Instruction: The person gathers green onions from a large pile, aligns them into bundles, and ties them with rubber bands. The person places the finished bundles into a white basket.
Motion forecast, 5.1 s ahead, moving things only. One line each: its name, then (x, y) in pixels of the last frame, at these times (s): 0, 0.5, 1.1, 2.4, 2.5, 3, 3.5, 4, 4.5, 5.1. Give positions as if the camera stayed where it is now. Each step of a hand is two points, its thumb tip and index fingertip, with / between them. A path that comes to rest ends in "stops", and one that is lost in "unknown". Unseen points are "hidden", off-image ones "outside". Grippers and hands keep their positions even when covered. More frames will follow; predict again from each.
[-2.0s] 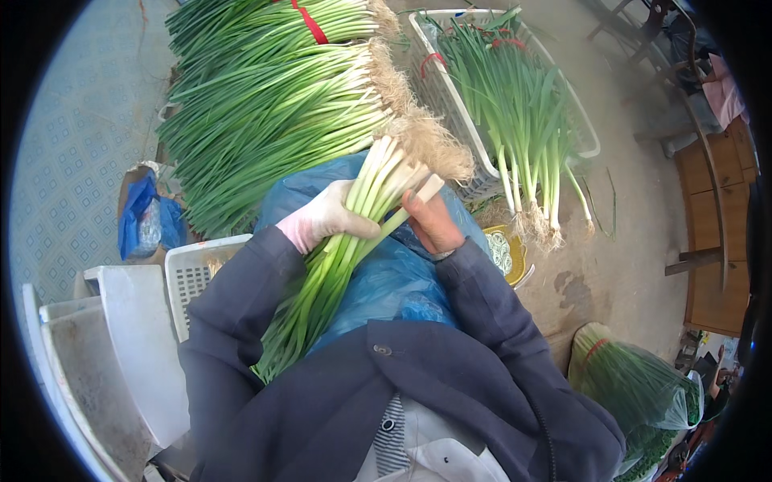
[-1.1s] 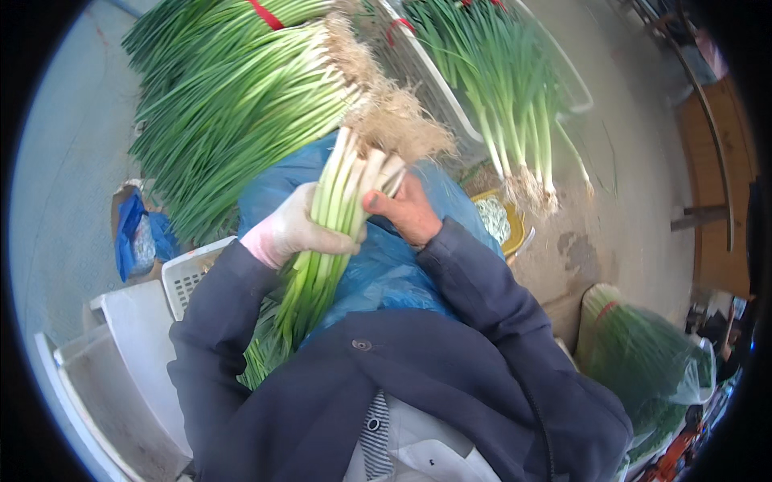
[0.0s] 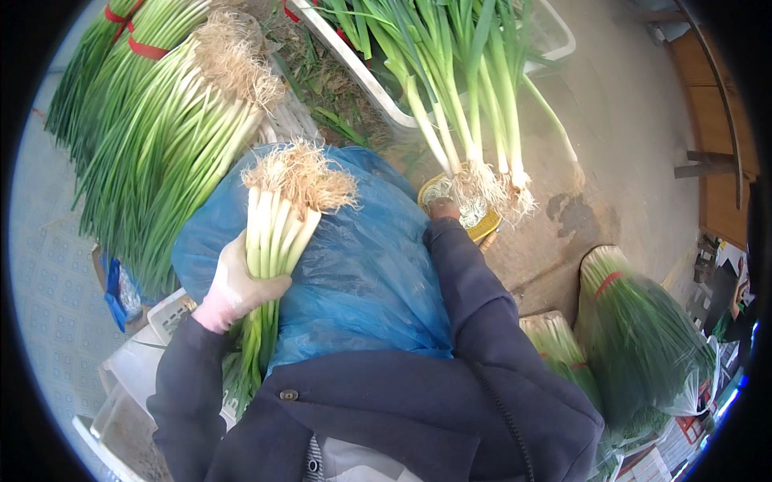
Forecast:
bunch of green onions: (265, 283) (266, 284) (258, 294) (246, 304) (245, 301) (233, 294) (261, 314) (250, 324) (234, 303) (223, 319)
white rubber band: hidden hidden (416, 252) (295, 267) (296, 258) (293, 242) (289, 220) (299, 257) (207, 371) (246, 273)
left hand: (285, 279)/(276, 233) (289, 279)/(279, 235) (278, 274)/(277, 227) (257, 287)/(253, 232) (257, 286)/(253, 229) (241, 304)/(240, 248) (291, 295)/(273, 251) (315, 334)/(312, 298) (232, 268)/(209, 199) (234, 318)/(232, 251)
right hand: (431, 197)/(434, 199) (450, 202)/(450, 201) (449, 238)/(427, 253) (300, 265)/(284, 256) (297, 264)/(281, 242) (246, 250)/(247, 227) (254, 230)/(247, 160) (272, 238)/(250, 202) (231, 408)/(227, 393) (199, 292)/(190, 178)

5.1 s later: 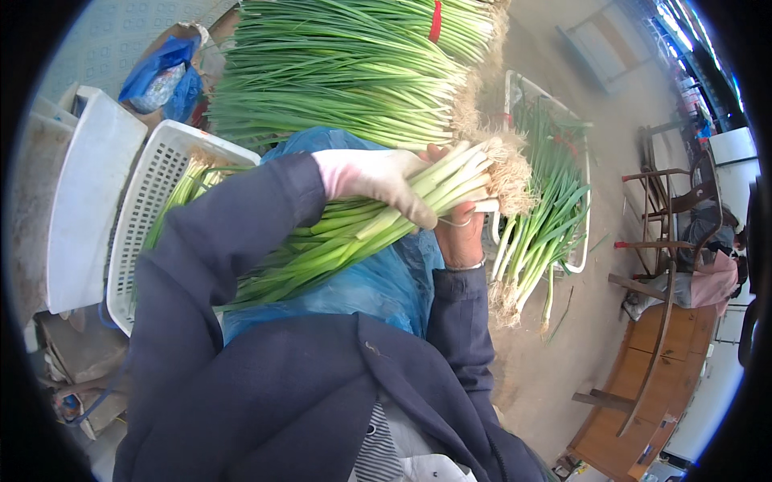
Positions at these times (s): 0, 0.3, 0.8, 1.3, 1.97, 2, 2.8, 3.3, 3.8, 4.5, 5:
bunch of green onions: (368, 219) (374, 218) (359, 250) (350, 247) (334, 229) (334, 229) (327, 243) (321, 235) (344, 236) (354, 234) (357, 218)
white rubber band: (451, 222) (473, 236) (410, 251) (407, 245) hidden hidden hidden hidden (406, 238) (401, 234) (405, 196)
short pale onion stalk piece: hidden hidden (386, 259) (378, 257) (375, 255) (375, 255) (371, 252) (362, 256) (534, 261) hidden hidden
left hand: (425, 231)/(447, 204) (425, 232)/(437, 216) (465, 253)/(460, 223) (365, 198)/(363, 188) (399, 266)/(413, 217) (399, 266)/(414, 217) (338, 244)/(334, 231) (337, 269)/(338, 250) (334, 269)/(337, 248) (372, 258)/(376, 220) (378, 229)/(399, 202)
right hand: (469, 206)/(454, 149) (527, 236)/(505, 174) (464, 204)/(469, 189) (459, 208)/(461, 198) (437, 234)/(465, 211) (437, 234)/(464, 212) (396, 265)/(400, 247) (374, 261)/(373, 254) (564, 240)/(553, 233) (527, 234)/(519, 232) (427, 230)/(413, 218)

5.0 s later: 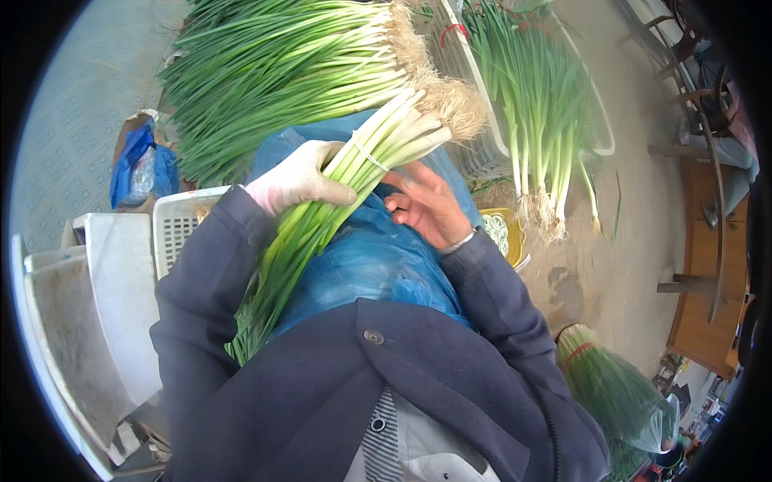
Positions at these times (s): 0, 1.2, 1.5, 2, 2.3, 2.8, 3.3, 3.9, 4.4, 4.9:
bunch of green onions: (332, 199) (334, 206) (323, 190) (317, 192) (308, 206) (304, 204) (298, 193) (305, 205) (315, 188) (308, 186)
white rubber band: (368, 154) (416, 208) (410, 214) (416, 213) hidden hidden hidden (401, 219) (423, 212) hidden
long green onion leaf: hidden hidden hidden hidden hidden (296, 140) (310, 86) hidden hidden hidden
left hand: (353, 200)/(370, 163) (372, 233)/(378, 194) (353, 231)/(379, 169) (310, 244)/(324, 203) (318, 280)/(310, 252) (336, 269)/(347, 264) (323, 205)/(316, 175) (302, 243)/(281, 191) (317, 216)/(349, 153) (314, 217)/(339, 169)
right hand: (408, 177)/(391, 171) (528, 148)/(506, 124) (405, 236)/(419, 177) (427, 235)/(427, 175) (359, 241)/(342, 169) (318, 186)/(341, 169) (331, 136)/(338, 142) (495, 115)/(503, 100) (424, 233)/(427, 192) (427, 231)/(426, 195)

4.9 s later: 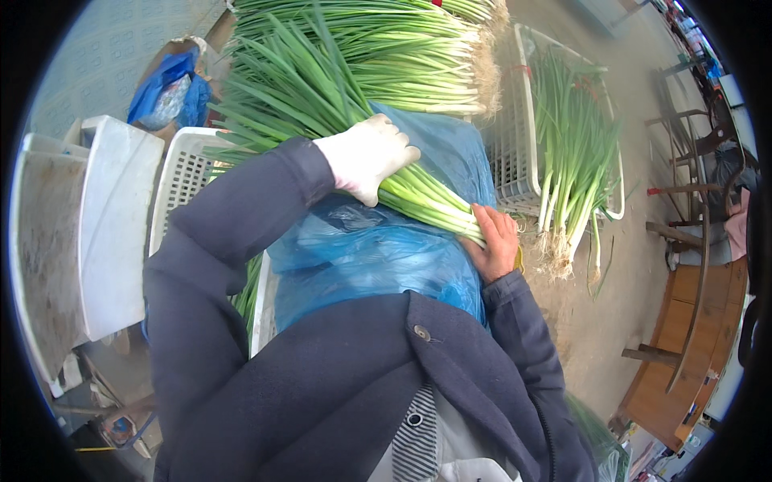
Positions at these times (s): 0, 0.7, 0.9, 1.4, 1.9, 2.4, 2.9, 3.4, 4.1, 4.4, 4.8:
bunch of green onions: (368, 163) (349, 228) (345, 232) (344, 210) (345, 219) (343, 218) (342, 215) (349, 222) (469, 230) (393, 225) (383, 235)
torn green onion leaf: hidden hidden hidden hidden hidden hidden (311, 189) (266, 125) hidden hidden hidden
left hand: (368, 193)/(405, 157) (314, 261)/(328, 204) (304, 266)/(315, 219) (294, 200)/(310, 174) (353, 218)/(364, 194) (278, 131)/(281, 127) (307, 201)/(312, 182) (334, 180)/(341, 170) (623, 150)/(641, 159) (395, 158)/(399, 146) (346, 264)/(349, 217)
right hand: (461, 239)/(474, 206) (426, 254)/(420, 204) (416, 259)/(407, 207) (407, 238)/(413, 191) (391, 242)/(400, 189) (393, 240)/(401, 193) (393, 242)/(401, 193) (391, 241)/(401, 198) (384, 247)/(392, 201) (513, 210)/(531, 183) (516, 199)/(499, 200)

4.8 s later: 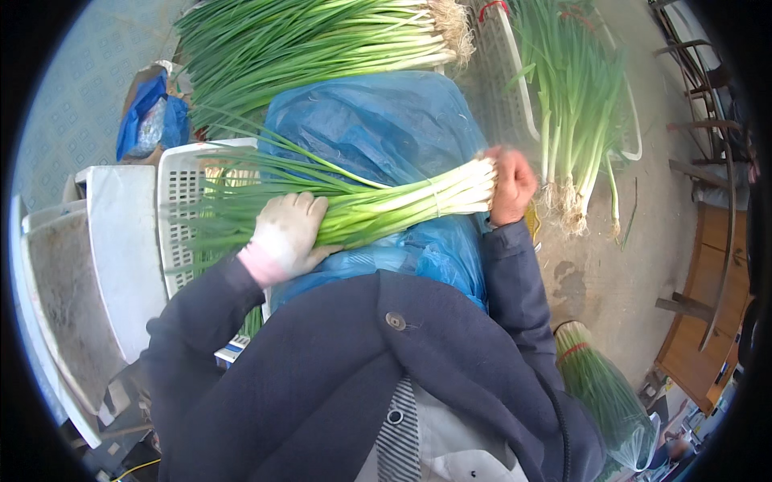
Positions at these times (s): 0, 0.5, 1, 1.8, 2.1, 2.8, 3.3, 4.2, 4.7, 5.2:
bunch of green onions: (356, 217) (345, 203) (363, 199) (353, 200) (371, 195) (372, 199) (318, 148) outside outside (356, 26)
white rubber band: (435, 199) (427, 168) (427, 167) (428, 165) (426, 168) (422, 176) (370, 72) hidden hidden hidden
left hand: (328, 252)/(321, 203) (339, 175)/(345, 163) (344, 176)/(341, 177) (351, 165)/(356, 153) (424, 201)/(421, 139) (414, 216)/(425, 129) (351, 157)/(356, 102) (334, 47)/outside outside (358, 0)/(356, 5)
right hand: (504, 152)/(486, 156) (482, 180)/(487, 148) (471, 176)/(479, 160) (475, 157)/(481, 150) (512, 156)/(507, 137) (486, 98)/(477, 98) (495, 16)/(471, 2) outside outside (360, 62)/(358, 64)

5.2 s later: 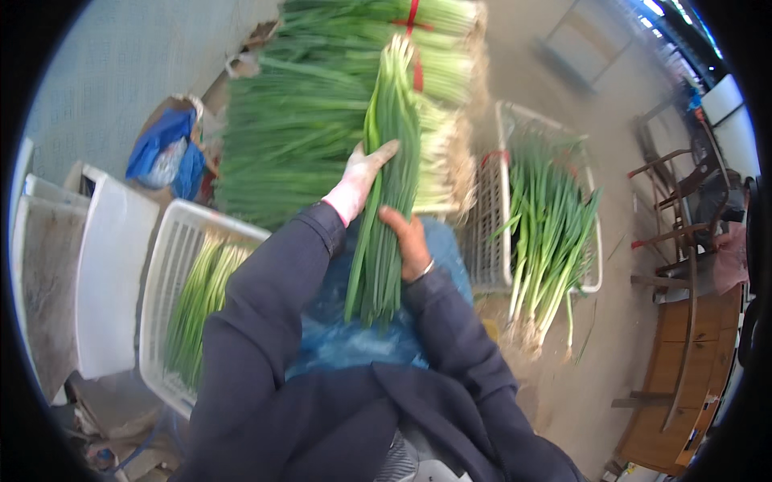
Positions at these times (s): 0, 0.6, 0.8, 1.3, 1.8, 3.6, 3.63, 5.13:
bunch of green onions: (388, 169) (383, 169) (373, 179) (363, 173) (360, 180) (362, 195) (360, 196) (385, 196)
small curved knife: hidden hidden hidden (471, 378) (465, 381) (370, 282) (371, 283) (350, 301)
left hand: (396, 143)/(390, 141) (383, 284)/(384, 277) (362, 282)/(367, 277) (345, 278)/(351, 270) (339, 284)/(343, 274) (361, 299)/(366, 292) (360, 300)/(366, 295) (354, 308)/(352, 320)
right hand: (385, 205)/(381, 202) (373, 201)/(367, 197) (370, 213)/(391, 204) (462, 383)/(460, 388) (452, 380)/(453, 383) (396, 299)/(397, 292) (397, 299)/(398, 292) (360, 314)/(360, 307)

